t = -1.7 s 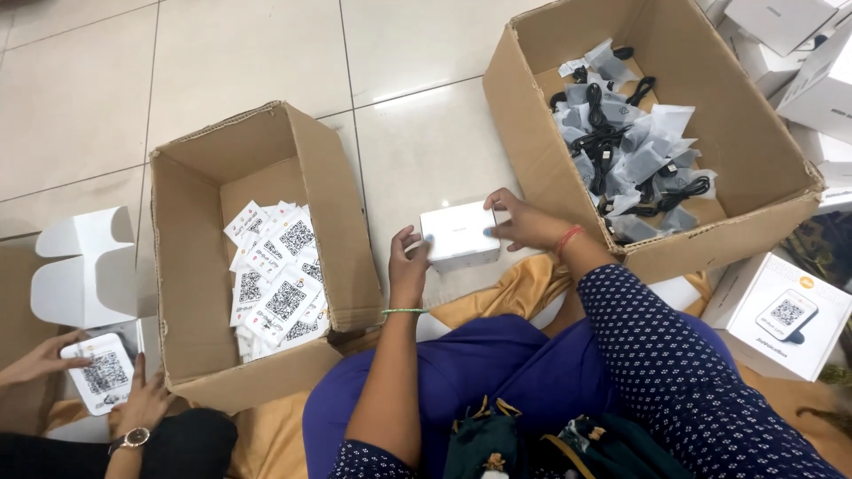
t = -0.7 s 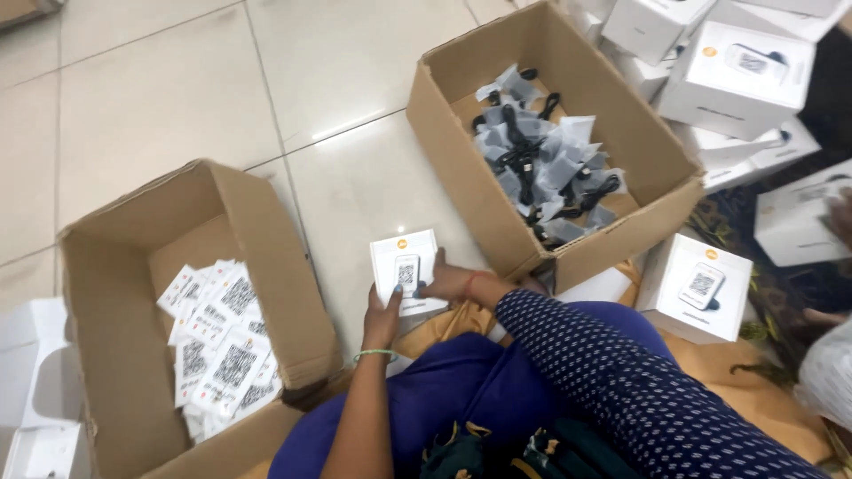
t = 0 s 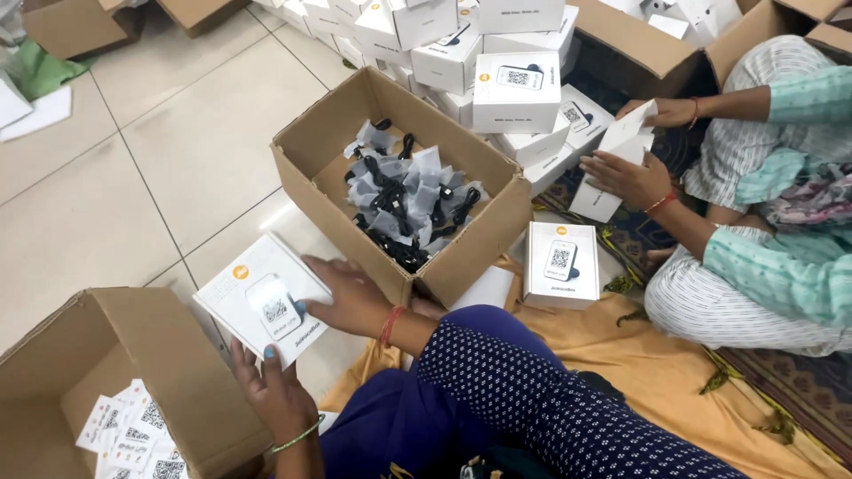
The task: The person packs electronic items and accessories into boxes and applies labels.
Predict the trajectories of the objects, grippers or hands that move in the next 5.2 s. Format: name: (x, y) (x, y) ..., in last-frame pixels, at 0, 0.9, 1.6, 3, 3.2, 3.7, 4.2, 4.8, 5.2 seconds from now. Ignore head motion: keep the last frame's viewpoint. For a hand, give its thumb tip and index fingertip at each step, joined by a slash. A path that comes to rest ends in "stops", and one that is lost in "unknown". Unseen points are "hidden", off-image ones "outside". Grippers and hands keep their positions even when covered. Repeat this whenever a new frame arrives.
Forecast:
white product box with QR device picture: (265, 302) (564, 231) (561, 253) (558, 250) (549, 257) (562, 265) (562, 265) hidden hidden
left hand: (271, 352)/(239, 335) (536, 248)/(516, 230) (544, 268)/(514, 253) (513, 227)/(491, 234) (485, 228)/(473, 220) (331, 311)/(325, 300) (264, 386)/(265, 378) (235, 388)/(240, 375) outside
right hand: (309, 309)/(309, 258) (591, 249)/(601, 218) (577, 268)/(611, 230) (532, 272)/(522, 239) (529, 269)/(519, 236) (409, 286)/(404, 250) (280, 399)/(266, 368) (280, 397)/(262, 372) outside

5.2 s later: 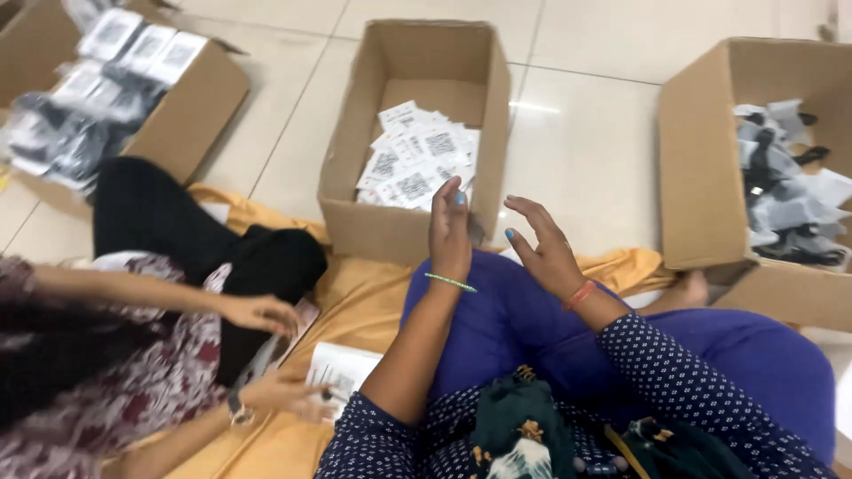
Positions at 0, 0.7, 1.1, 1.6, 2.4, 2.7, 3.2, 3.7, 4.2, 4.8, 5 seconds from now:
white product box with QR device picture: (342, 379) (352, 391) (330, 378) (455, 252) (592, 194) stops
left hand: (457, 204)/(454, 183) (346, 411)/(339, 402) (325, 394)/(302, 385) (420, 267)/(396, 222) (583, 208)/(548, 181) (576, 210)/(544, 185) (578, 207)/(557, 179) (562, 213)/(568, 192) (552, 218)/(574, 191) (561, 222)/(578, 190) (559, 219)/(579, 188)
right hand: (510, 234)/(508, 202) (359, 388)/(337, 346) (350, 373)/(333, 330) (493, 237)/(504, 177) (606, 214)/(596, 229) (603, 222)/(590, 233) (597, 223)/(588, 242) (623, 218)/(612, 219) (632, 213)/(618, 209) (610, 213)/(610, 207) (595, 245)/(604, 208)

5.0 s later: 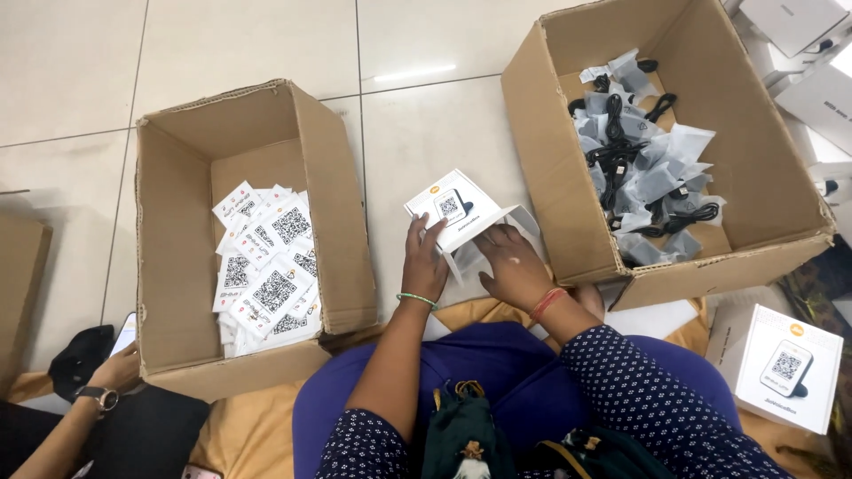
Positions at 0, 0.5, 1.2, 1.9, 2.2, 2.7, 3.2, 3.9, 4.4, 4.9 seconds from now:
white product box with QR device picture: (461, 222) (465, 233) (465, 234) (470, 235) (470, 236) (465, 233) (461, 240) (480, 250) stops
black cable with plastic-wrapped adapter: hidden hidden hidden hidden hidden (462, 247) (518, 274) (548, 210) (543, 204) (647, 154)
left hand: (441, 257)/(446, 222) (444, 234)/(438, 214) (441, 237)/(435, 209) (445, 237)/(436, 211) (455, 241)/(437, 210) (444, 232)/(434, 209) (444, 234)/(438, 212) (424, 273)/(430, 231) (536, 186)/(528, 170) (629, 145)/(629, 137)
right hand: (482, 277)/(476, 236) (485, 286)/(467, 263) (470, 254)/(465, 233) (457, 264)/(461, 236) (453, 267)/(453, 235) (454, 259)/(455, 234) (518, 289)/(492, 259) (569, 199)/(537, 180) (553, 202)/(549, 186) (685, 184)/(660, 165)

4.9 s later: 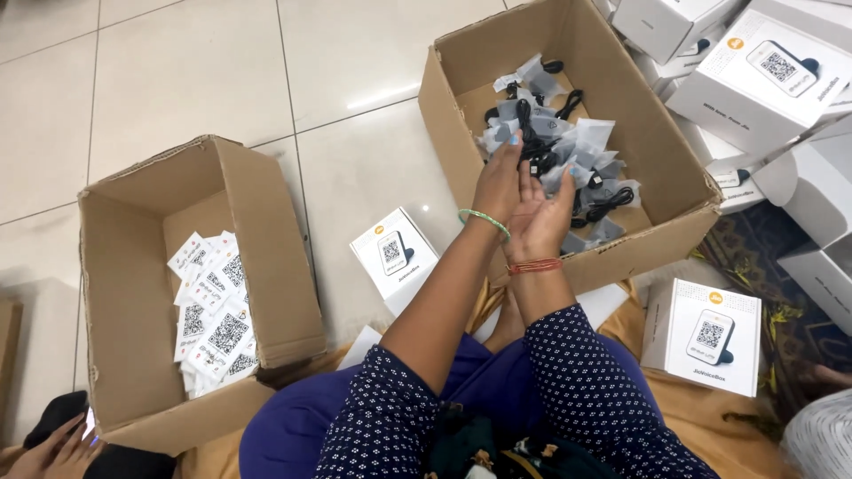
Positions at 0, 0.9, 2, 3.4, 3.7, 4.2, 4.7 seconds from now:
left hand: (514, 144)/(520, 136) (405, 282)/(374, 264) (388, 298)/(354, 241) (377, 302)/(357, 245) (380, 299)/(362, 248) (379, 306)/(364, 248) (372, 283)/(349, 237)
right hand: (567, 171)/(548, 157) (431, 274)/(431, 212) (456, 266)/(457, 263) (441, 283)/(429, 275) (450, 269)/(440, 209) (437, 268)/(404, 227) (428, 267)/(406, 218)

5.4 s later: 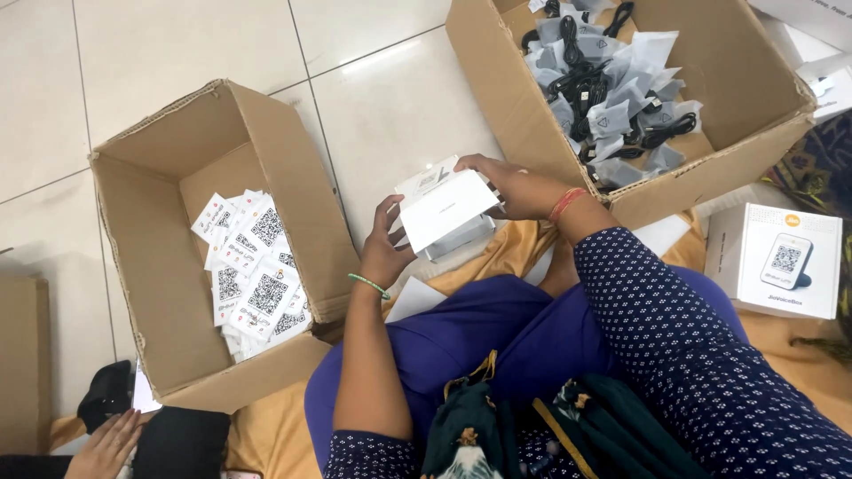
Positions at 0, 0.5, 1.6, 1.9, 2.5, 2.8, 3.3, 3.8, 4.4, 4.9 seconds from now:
white product box with QR device picture: (447, 213) (459, 220) (434, 199) (433, 199) (434, 205) (434, 206) (435, 206) (427, 195) (428, 198) (413, 182)
left hand: (425, 248)/(399, 196) (432, 278)/(427, 221) (395, 211)/(393, 208) (393, 211)/(391, 208) (383, 213)/(382, 194) (392, 204)/(388, 191) (410, 224)/(389, 196) (402, 215)/(396, 220) (413, 213)/(402, 219) (392, 214)/(378, 205)
right hand: (488, 214)/(456, 168) (534, 234)/(472, 204) (480, 187)/(474, 165) (476, 187)/(473, 164) (476, 201)/(466, 168) (468, 182)/(464, 172) (467, 210)/(462, 161) (470, 233)/(463, 202) (445, 229)/(451, 191) (440, 199)/(450, 157)

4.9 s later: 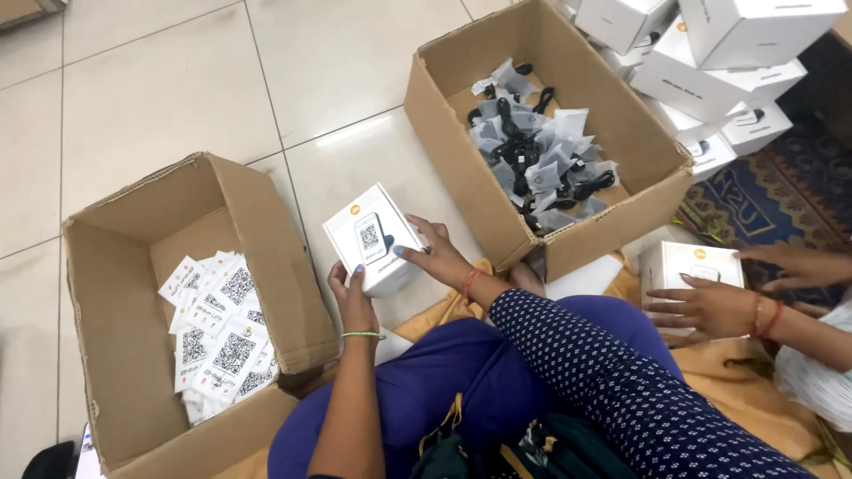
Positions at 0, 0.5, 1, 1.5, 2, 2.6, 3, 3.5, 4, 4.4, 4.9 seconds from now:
white product box with QR device picture: (374, 239) (444, 219) (762, 231) (717, 290) (730, 290) (698, 264) stops
pile of black cables and wrapped adapters: (539, 149) (539, 149) (539, 149) (539, 149) (539, 149) (539, 149) (533, 150) (520, 152) (522, 151) (526, 160) (530, 148)
left hand: (356, 269)/(344, 262) (434, 267)/(399, 236) (724, 243)/(676, 211) (722, 272)/(668, 272) (726, 248)/(686, 241) (606, 207)/(586, 165) (577, 225)/(538, 232) (576, 229)/(546, 234) stops
right hand: (399, 254)/(407, 216) (484, 217)/(477, 188) (805, 261)/(787, 237) (727, 308)/(752, 296) (730, 308)/(767, 286) (673, 224)/(687, 195) (545, 215)/(533, 202) (521, 140)/(508, 131) (504, 169)/(498, 135) (535, 196)/(515, 173) (493, 184)/(472, 153)

